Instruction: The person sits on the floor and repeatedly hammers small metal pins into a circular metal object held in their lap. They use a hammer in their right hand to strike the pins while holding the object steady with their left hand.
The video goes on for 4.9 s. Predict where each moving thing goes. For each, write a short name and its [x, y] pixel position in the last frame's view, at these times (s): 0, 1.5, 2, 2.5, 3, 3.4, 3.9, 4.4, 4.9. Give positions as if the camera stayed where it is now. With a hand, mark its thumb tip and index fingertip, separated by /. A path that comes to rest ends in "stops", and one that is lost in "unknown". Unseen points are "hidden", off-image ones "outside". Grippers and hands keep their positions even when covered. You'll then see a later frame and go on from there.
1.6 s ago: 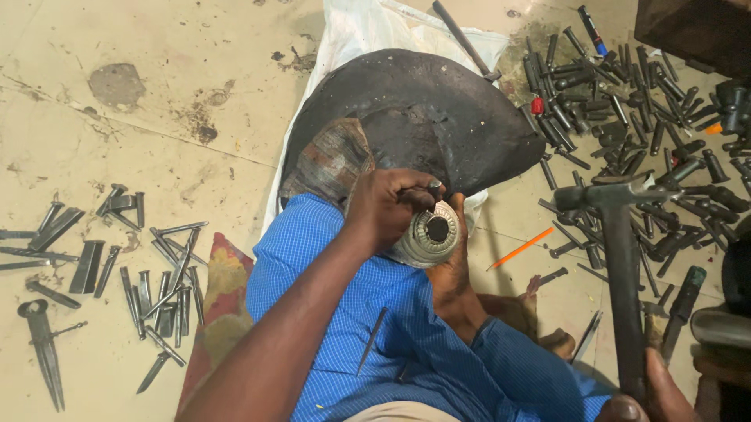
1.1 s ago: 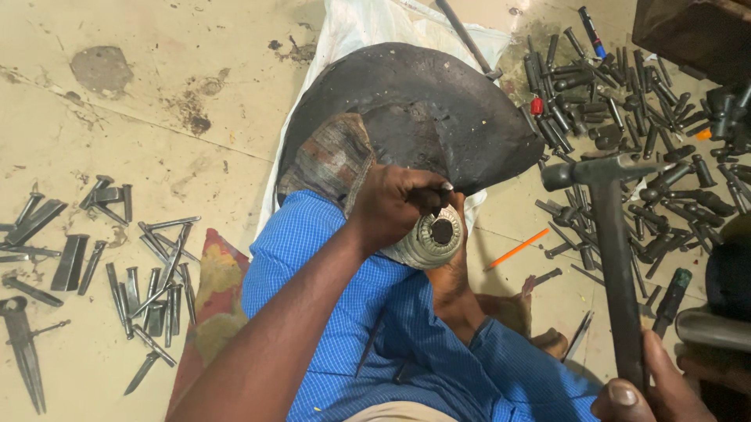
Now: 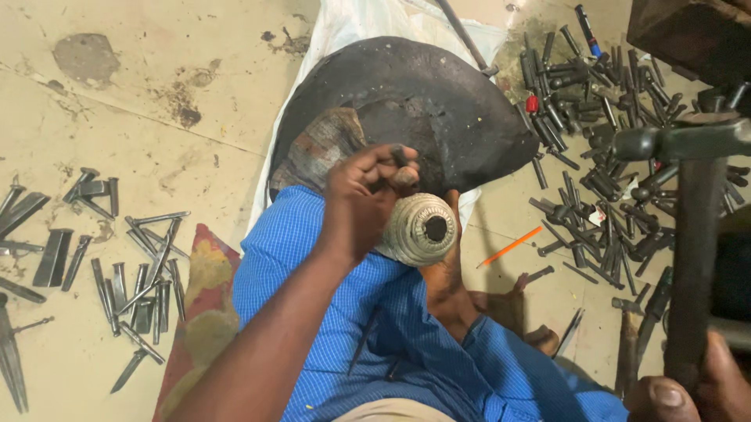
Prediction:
hammer with black handle: [696, 240] [607, 234] [558, 247] [587, 247] [733, 236] [636, 247] [594, 294] [565, 270] [623, 242]
small steel punch: [400, 161] [418, 216] [408, 211] [419, 227] [420, 229] [391, 196] [445, 189] [440, 185] [436, 188]
left hand: [414, 179]/[414, 161] [421, 218]/[423, 206] [409, 217]/[416, 204] [422, 230]/[428, 219] [428, 232]/[433, 220] [400, 204]/[407, 191] [442, 194]/[450, 186] [437, 194]/[448, 182] [432, 195]/[445, 185]
right hand: [649, 364]/[667, 329] [637, 369]/[656, 327] [604, 364]/[612, 322] [624, 387]/[639, 339] [652, 374]/[668, 345] [643, 369]/[660, 338] [574, 377]/[607, 347] [565, 366]/[599, 337] [602, 357]/[635, 319]

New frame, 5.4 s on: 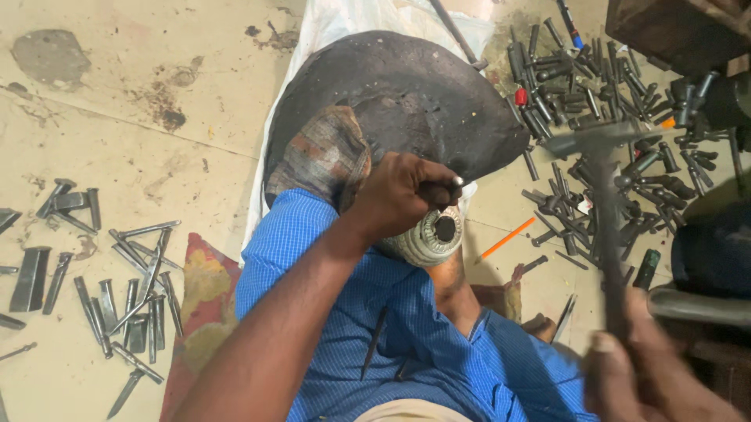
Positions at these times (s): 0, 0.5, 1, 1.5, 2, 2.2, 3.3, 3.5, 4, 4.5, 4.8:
hammer with black handle: [610, 234] [654, 244] [633, 249] [614, 253] [520, 180] [488, 165] [595, 243] [651, 228] [588, 246] [652, 230] [728, 227]
small steel punch: [453, 188] [463, 190] [460, 192] [423, 142] [385, 178] [377, 185] [441, 191] [443, 195] [438, 187] [448, 187] [449, 189]
left hand: [447, 197]/[461, 186] [455, 195]/[469, 188] [453, 195]/[469, 188] [432, 155]/[440, 150] [401, 171]/[404, 171] [388, 181]/[393, 178] [440, 199]/[444, 185] [440, 200]/[445, 185] [442, 194]/[445, 180] [452, 192]/[457, 181] [451, 192]/[460, 183]
right hand: [603, 340]/[614, 297] [629, 343]/[647, 318] [637, 346]/[654, 309] [552, 325]/[562, 312] [452, 246]/[472, 222] [459, 237]/[472, 200] [596, 337]/[613, 307] [630, 342]/[653, 304] [606, 342]/[627, 305] [646, 347]/[651, 322] [620, 341]/[634, 309]

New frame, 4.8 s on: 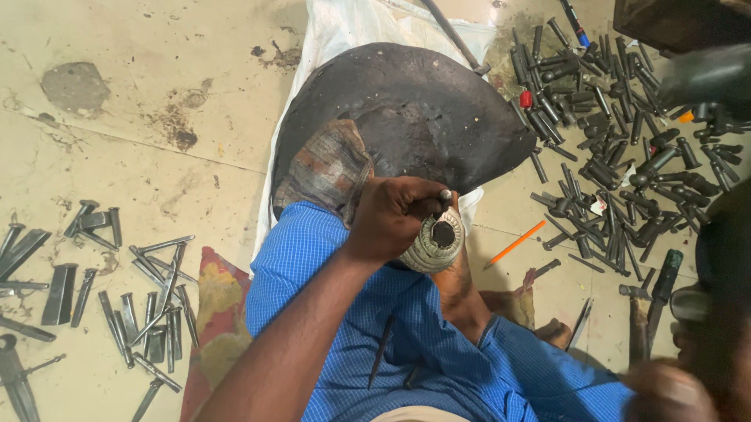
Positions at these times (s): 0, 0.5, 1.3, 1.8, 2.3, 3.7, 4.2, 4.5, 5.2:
hammer with black handle: [733, 229] [621, 256] [725, 234] [647, 248] [513, 190] [542, 263] [553, 264] [587, 261] [625, 259]
small steel punch: [442, 199] [445, 192] [452, 195] [411, 153] [383, 185] [454, 190] [457, 196] [456, 199] [442, 194]
left hand: [444, 202]/[452, 193] [446, 197]/[452, 187] [450, 196]/[461, 192] [418, 166]/[424, 161] [398, 181]/[401, 179] [450, 199]/[459, 191] [455, 206]/[464, 191] [457, 209]/[464, 192] [444, 201]/[448, 189]
right hand: [624, 349]/[640, 315] [656, 333]/[616, 332] [621, 353]/[618, 320] [564, 318]/[571, 302] [450, 256]/[475, 213] [572, 359]/[576, 316] [579, 373]/[591, 329] [600, 366]/[613, 330] [616, 360]/[626, 332]

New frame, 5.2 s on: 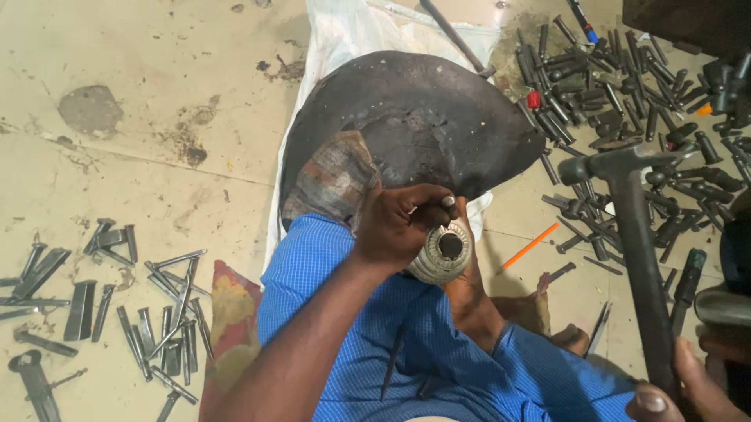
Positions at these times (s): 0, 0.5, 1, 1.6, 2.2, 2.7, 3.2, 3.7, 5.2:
hammer with black handle: [642, 264] [662, 263] [658, 268] [650, 280] [674, 269] [678, 284] [680, 293] [616, 304] [496, 190]
small steel punch: [447, 206] [448, 213] [450, 214] [437, 204] [441, 214] [445, 218] [451, 205] [464, 210] [384, 208]
left hand: [449, 213]/[453, 200] [448, 218]/[453, 203] [450, 218]/[458, 202] [442, 213]/[444, 197] [443, 219]/[447, 206] [444, 223]/[449, 206] [454, 214]/[454, 194] [458, 210]/[471, 203] [398, 206]/[395, 199]
right hand: [636, 370]/[646, 340] [648, 371]/[657, 344] [616, 379]/[628, 348] [502, 266]/[472, 244] [448, 217]/[415, 202] [544, 292]/[526, 274] [657, 365]/[634, 340] [601, 395]/[630, 360] [462, 255]/[473, 214]

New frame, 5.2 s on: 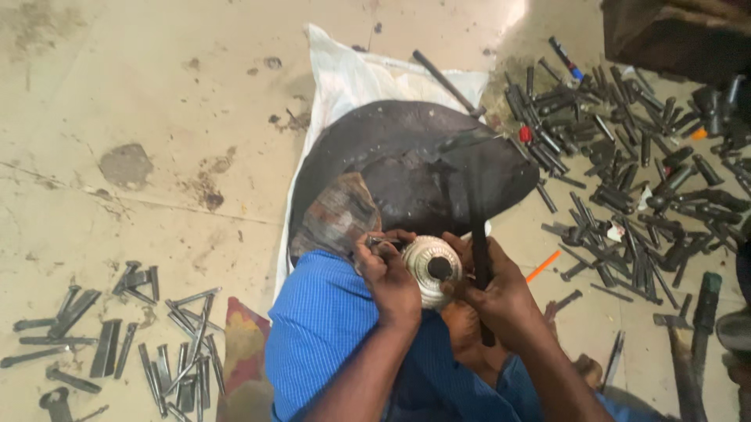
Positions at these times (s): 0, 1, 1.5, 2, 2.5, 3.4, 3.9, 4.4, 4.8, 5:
hammer with black handle: [478, 223] [542, 295] [598, 274] [581, 282] [634, 294] [652, 291] [654, 299] [657, 308] [485, 246] [493, 211]
small steel punch: [378, 243] [424, 242] [424, 246] [423, 243] [431, 243] [436, 239] [439, 244] [406, 202] [401, 217] [384, 244]
left hand: [390, 241]/[387, 234] [424, 245]/[425, 234] [422, 249]/[425, 236] [421, 251]/[424, 236] [434, 252]/[435, 235] [437, 245]/[439, 228] [436, 249]/[445, 237] [412, 213]/[417, 205] [408, 220]/[410, 216] [389, 242]/[386, 233]
right hand: [450, 284]/[459, 245] [584, 390]/[590, 344] [617, 382]/[630, 339] [620, 408]/[624, 362] [661, 392]/[638, 370] [639, 411]/[655, 381] [614, 405]/[625, 377] [569, 385]/[578, 387] [436, 304]/[457, 295] [445, 290]/[462, 247]

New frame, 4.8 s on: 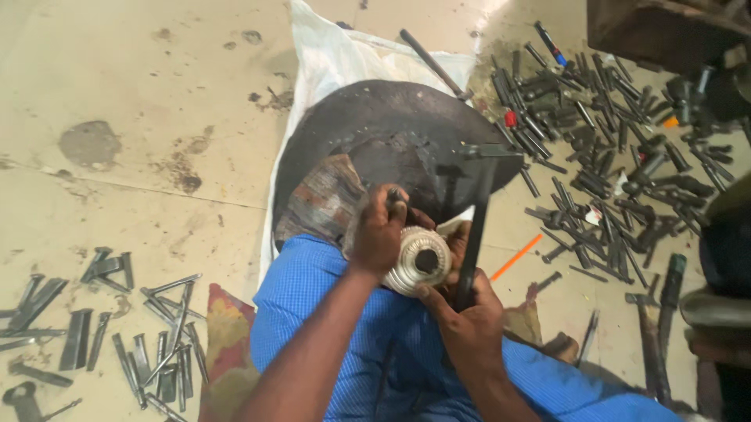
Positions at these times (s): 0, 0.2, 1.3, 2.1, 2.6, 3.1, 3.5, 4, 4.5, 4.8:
hammer with black handle: [476, 229] [486, 193] [580, 272] [610, 256] [639, 267] [504, 280] [704, 275] [672, 284] [640, 294] [644, 291]
small steel punch: [393, 199] [375, 226] [416, 232] [415, 228] [422, 232] [422, 231] [424, 228] [427, 230] [427, 220] [428, 222]
left hand: [400, 202]/[402, 198] [381, 225]/[378, 215] [412, 238]/[415, 220] [409, 234]/[413, 218] [411, 237]/[422, 220] [415, 236]/[423, 220] [416, 232]/[426, 215] [419, 238]/[431, 217] [430, 231]/[430, 215] [428, 228]/[432, 215]
right hand: [428, 286]/[449, 278] [438, 272]/[455, 229] [599, 366]/[622, 332] [613, 355]/[614, 333] [502, 256]/[473, 243] [553, 334]/[561, 304] [642, 368]/[643, 343] [426, 275]/[422, 240] [665, 369]/[628, 346] [637, 381]/[639, 356]

